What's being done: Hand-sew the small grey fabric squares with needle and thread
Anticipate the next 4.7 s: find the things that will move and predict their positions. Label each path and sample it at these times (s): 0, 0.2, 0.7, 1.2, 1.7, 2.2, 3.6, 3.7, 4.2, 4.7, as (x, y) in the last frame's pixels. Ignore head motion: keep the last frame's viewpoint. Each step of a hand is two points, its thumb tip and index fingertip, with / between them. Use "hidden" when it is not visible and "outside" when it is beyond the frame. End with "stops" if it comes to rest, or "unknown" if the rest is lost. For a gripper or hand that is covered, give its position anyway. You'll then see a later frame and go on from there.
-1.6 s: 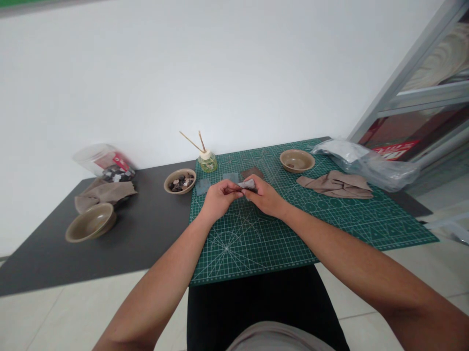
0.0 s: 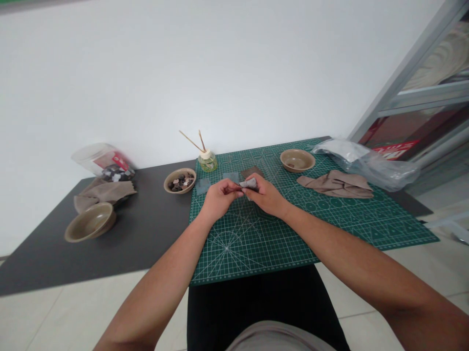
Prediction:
small grey flexible square: (248, 183) (248, 183) (249, 183) (256, 177) (250, 179) (243, 189) (240, 186) stops
right hand: (243, 190)/(246, 188) (243, 190)/(246, 188) (243, 190)/(246, 188) (251, 181)/(250, 179) (249, 183)/(247, 183) (245, 192)/(238, 187) (246, 189)/(235, 183) (246, 190)/(233, 184) (246, 191)/(232, 182) (245, 192)/(229, 181)

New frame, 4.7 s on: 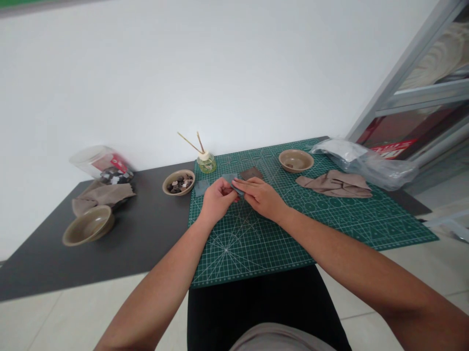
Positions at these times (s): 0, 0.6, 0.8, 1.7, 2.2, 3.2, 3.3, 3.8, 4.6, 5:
right hand: (244, 193)/(228, 183) (244, 192)/(230, 183) (247, 191)/(233, 179) (246, 193)/(233, 181) (249, 189)/(239, 179) (246, 193)/(231, 183) stops

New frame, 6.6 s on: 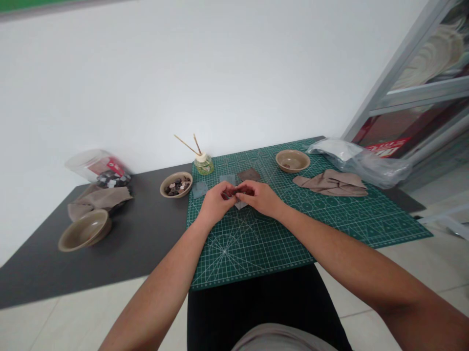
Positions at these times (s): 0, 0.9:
left hand: (236, 196)/(234, 194) (239, 209)/(242, 197)
right hand: (238, 196)/(235, 192) (242, 203)/(241, 200)

